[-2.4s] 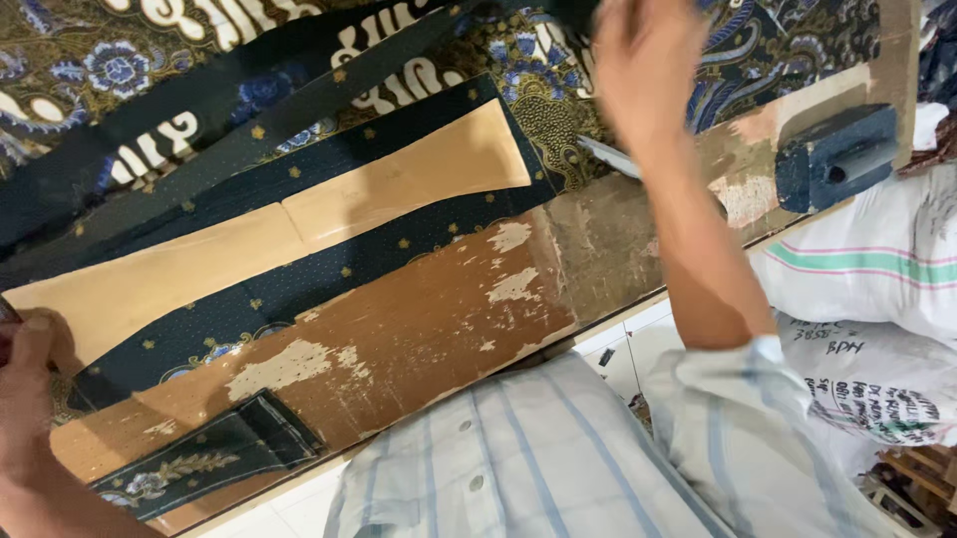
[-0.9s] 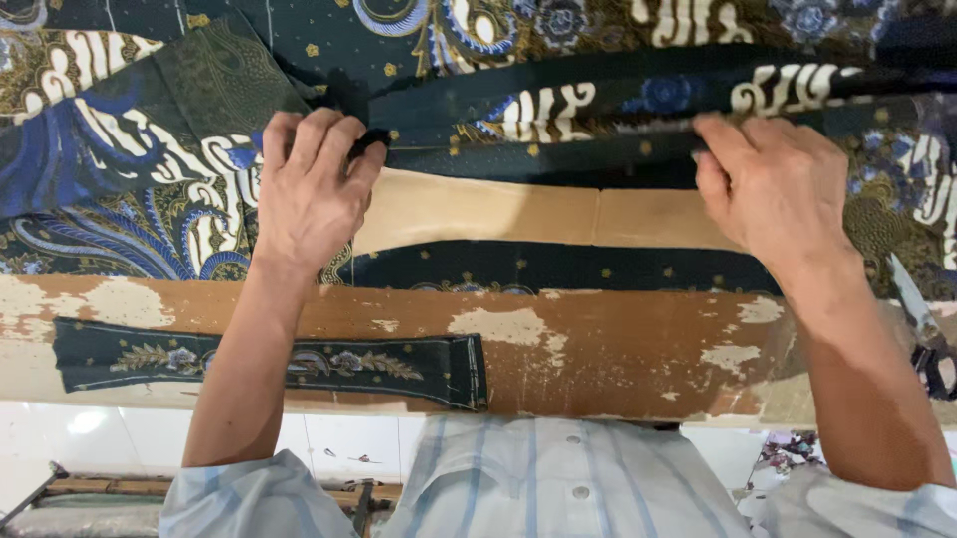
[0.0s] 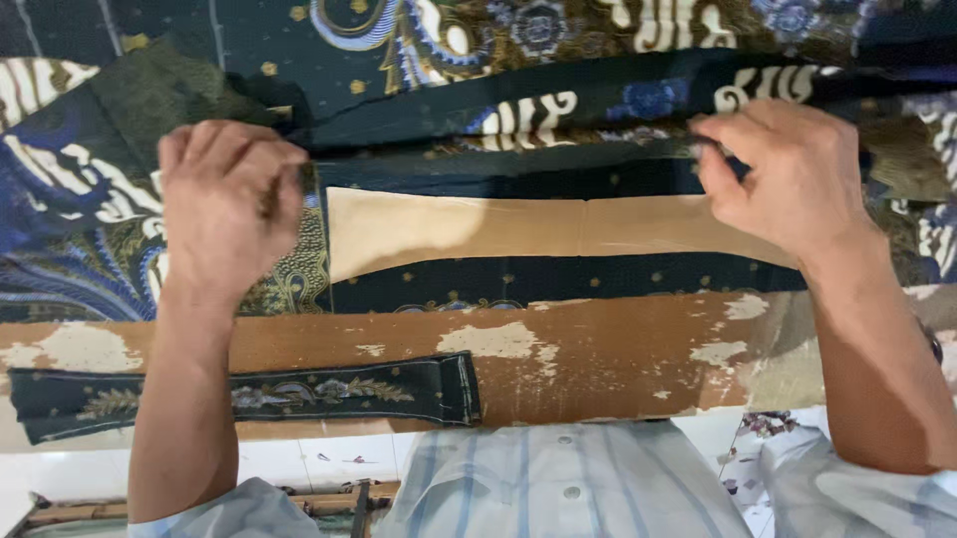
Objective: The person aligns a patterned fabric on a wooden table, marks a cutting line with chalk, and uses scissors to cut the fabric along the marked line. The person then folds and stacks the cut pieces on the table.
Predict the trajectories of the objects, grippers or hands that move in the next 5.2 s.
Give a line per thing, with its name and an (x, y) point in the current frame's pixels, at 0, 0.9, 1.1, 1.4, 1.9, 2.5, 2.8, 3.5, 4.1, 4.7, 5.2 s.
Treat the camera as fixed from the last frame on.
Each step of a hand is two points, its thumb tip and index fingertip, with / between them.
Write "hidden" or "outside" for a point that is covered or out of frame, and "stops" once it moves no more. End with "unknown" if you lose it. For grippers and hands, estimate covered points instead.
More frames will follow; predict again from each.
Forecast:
tan cardboard collar template: (583, 227) (583, 227) (583, 227) (583, 227) (583, 227) (583, 227) (583, 227) (581, 215) (574, 227) (570, 228) (563, 202)
left hand: (288, 157)/(292, 167) (325, 166)/(319, 116) (343, 149)/(362, 131) (325, 183)/(334, 160) (303, 179)/(314, 154) (299, 166)/(305, 156) (259, 101)/(265, 88) (343, 210)/(320, 209) (305, 228)/(302, 223) (287, 231)/(285, 223) (395, 231)/(373, 210)
right hand: (710, 148)/(706, 133) (737, 166)/(745, 153) (780, 112)/(789, 111) (767, 186)/(772, 177) (767, 186)/(754, 170) (777, 151)/(793, 158) unknown

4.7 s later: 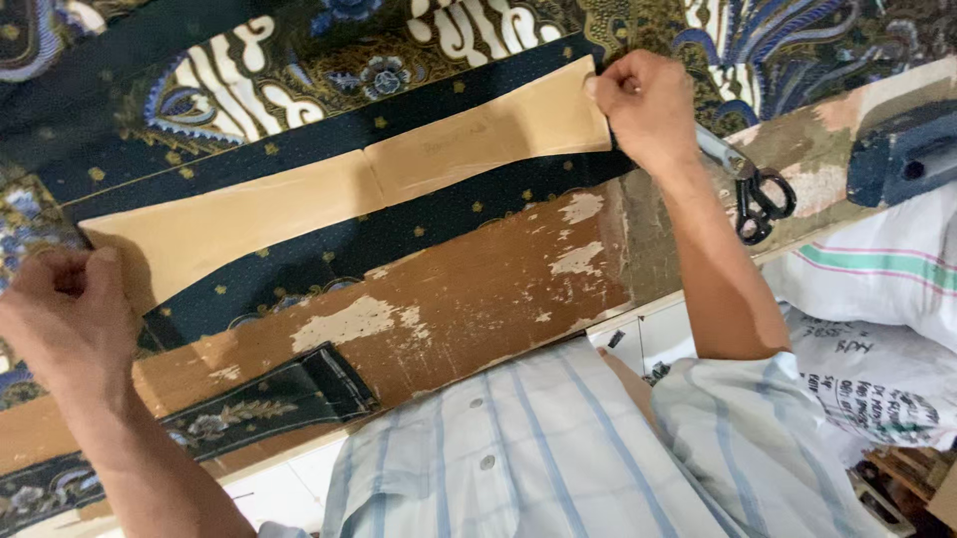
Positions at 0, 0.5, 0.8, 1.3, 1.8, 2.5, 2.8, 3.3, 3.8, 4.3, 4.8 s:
tan cardboard collar template: (371, 179) (387, 159) (377, 164) (378, 180) (358, 198) (377, 172) (371, 153) (364, 161) stops
small white tailor's chalk: hidden hidden hidden hidden hidden hidden hidden hidden (65, 138) (44, 164) (206, 149)
left hand: (98, 277)/(98, 271) (194, 239)/(157, 225) (268, 221)/(198, 202) (330, 187)/(204, 210) (320, 188)/(183, 191) (303, 208)/(178, 196) (298, 189)/(178, 182) (273, 180)/(159, 172) (267, 169)/(178, 144) (265, 175)/(158, 151) (264, 182)/(145, 170)
right hand: (595, 82)/(606, 88) (596, 68)/(608, 73) (594, 73)/(610, 75) (584, 101)/(584, 102) (325, 154)/(356, 174) (576, 137)/(586, 91) (575, 116)/(580, 72) (316, 113)/(308, 107) (51, 133)/(47, 122) (28, 145)/(22, 142) (96, 175)/(98, 172)

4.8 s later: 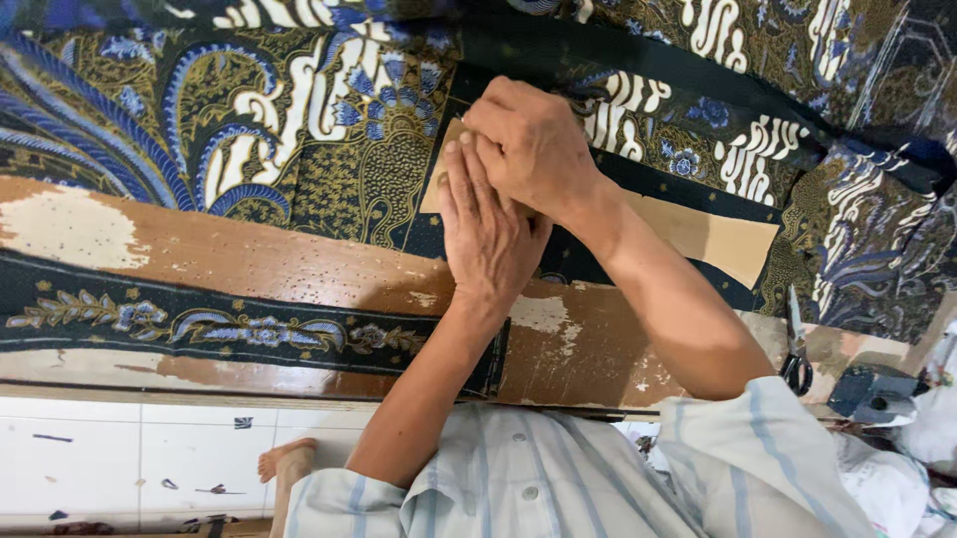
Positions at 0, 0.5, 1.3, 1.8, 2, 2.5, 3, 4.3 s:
small white tailor's chalk: (550, 159) (614, 201) (702, 230) (749, 250) (751, 251) (752, 257) (706, 269) hidden
left hand: (546, 197)/(492, 142) (538, 216)/(476, 164) (644, 302)/(653, 246) (711, 292)/(719, 272) (722, 286)/(739, 262) (712, 286)/(742, 243) (633, 217)/(604, 217) (584, 178)/(543, 180)
right hand: (476, 128)/(479, 127) (619, 212)/(620, 209) (708, 246)/(711, 240) (760, 253)/(760, 252) (756, 257)/(759, 254) (766, 253)/(764, 249) (709, 270)/(714, 266) (474, 219)/(466, 206)

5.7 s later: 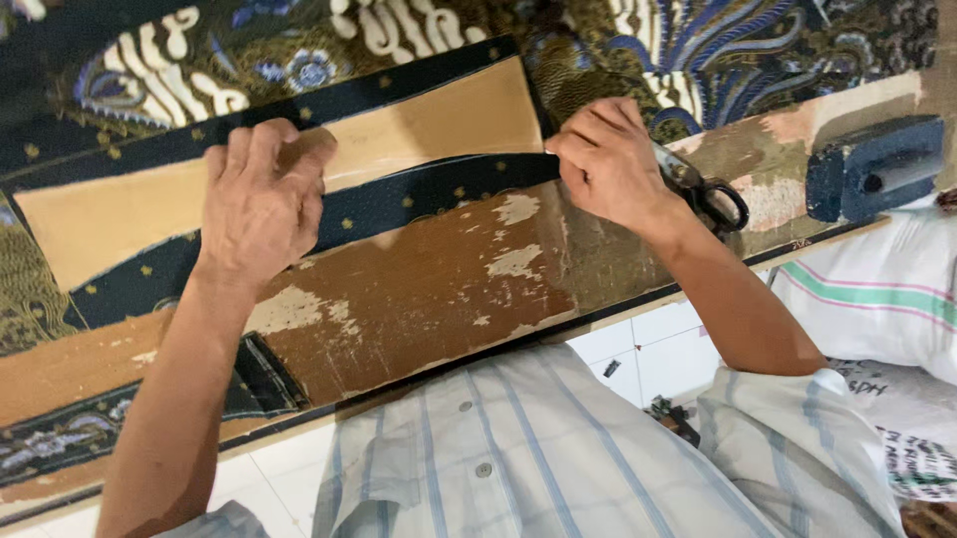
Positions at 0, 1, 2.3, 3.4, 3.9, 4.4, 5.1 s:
dark patterned batik fabric: (314, 67) (314, 67) (303, 71) (332, 95) (340, 96) (330, 93) (308, 53)
tan cardboard collar template: (332, 154) (556, 115) (744, 41) stops
small white tailor's chalk: (549, 149) hidden hidden (440, 16) outside (473, 116) (489, 257)
left hand: (314, 189)/(328, 141) (406, 372)/(392, 348) (76, 137)/(61, 109) (42, 173)/(37, 149) (7, 168)/(13, 151) outside (432, 261)/(408, 208)
right hand: (568, 151)/(560, 151) (797, 157)/(793, 144) outside (465, 52)/(454, 39) (485, 37)/(475, 27) outside (506, 246)/(497, 237)

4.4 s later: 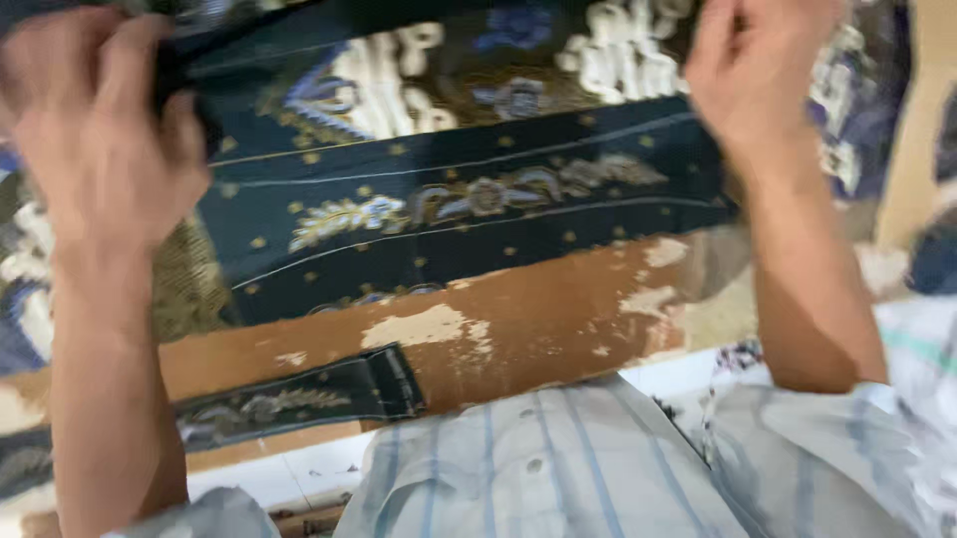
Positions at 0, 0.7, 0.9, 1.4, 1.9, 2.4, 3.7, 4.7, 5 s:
dark patterned batik fabric: (464, 97) (569, 15) stops
black-handled tailor scissors: (819, 243) (819, 243) (819, 243) (804, 227) (780, 296) (721, 288) (726, 230) (782, 106) (792, 70)
small white tailor's chalk: (663, 174) (638, 305) (633, 300) (635, 299) (635, 299) (635, 299) (635, 299) hidden hidden
left hand: (159, 131)/(155, 68) (562, 292)/(559, 244) (551, 286)/(545, 244) (541, 275)/(527, 243) (684, 214)/(692, 206) (701, 218)/(708, 203) (697, 227)/(706, 213) (683, 175)/(615, 159) (679, 173)/(611, 159)
right hand: outside (641, 289)/(637, 281) (636, 288)/(631, 283) (814, 283)/(824, 256) (776, 368)/(761, 340) (705, 341)/(707, 338) (714, 292)/(718, 293) (830, 142)/(816, 146) (851, 110)/(848, 102)

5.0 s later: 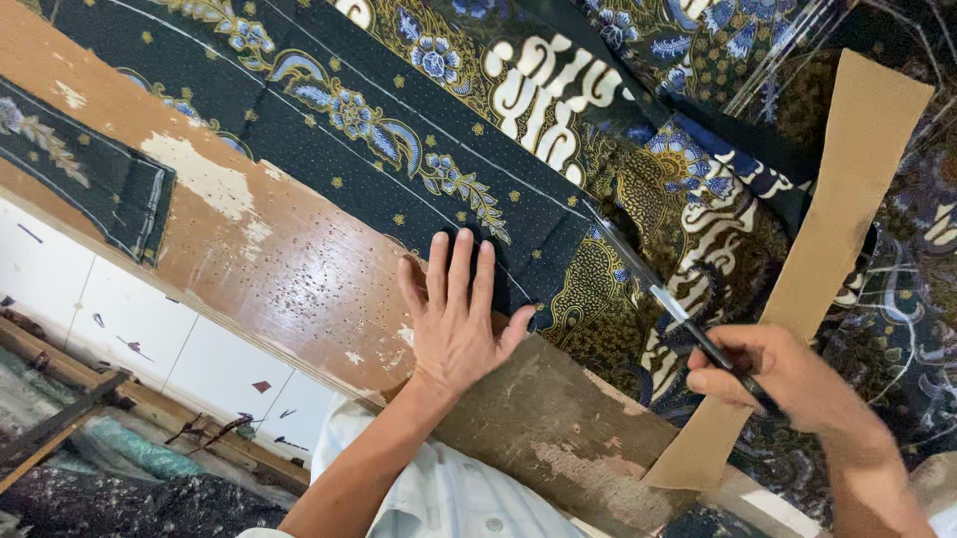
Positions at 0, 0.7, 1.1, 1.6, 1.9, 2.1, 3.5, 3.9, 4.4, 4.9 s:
black-handled tailor scissors: (673, 308) (689, 291) (686, 286) (652, 270) (635, 259) (625, 251) (529, 186) (505, 166) (484, 149) (473, 149)
left hand: (529, 306)/(483, 244) (532, 317)/(475, 252) (534, 318)/(476, 252) (533, 317)/(478, 251) (537, 316)/(480, 250) (537, 316)/(481, 249) (546, 316)/(489, 247) (546, 315)/(494, 245) (470, 334)/(460, 284) (347, 223)/(324, 188)
right hand: (691, 376)/(699, 372) (721, 359)/(745, 354) (712, 353)/(754, 350) (684, 340)/(716, 327) (671, 328)/(699, 314) (655, 314)/(691, 302) (559, 257)/(599, 260) (532, 239)/(568, 239) (506, 220)/(536, 226) (492, 220)/(531, 228)

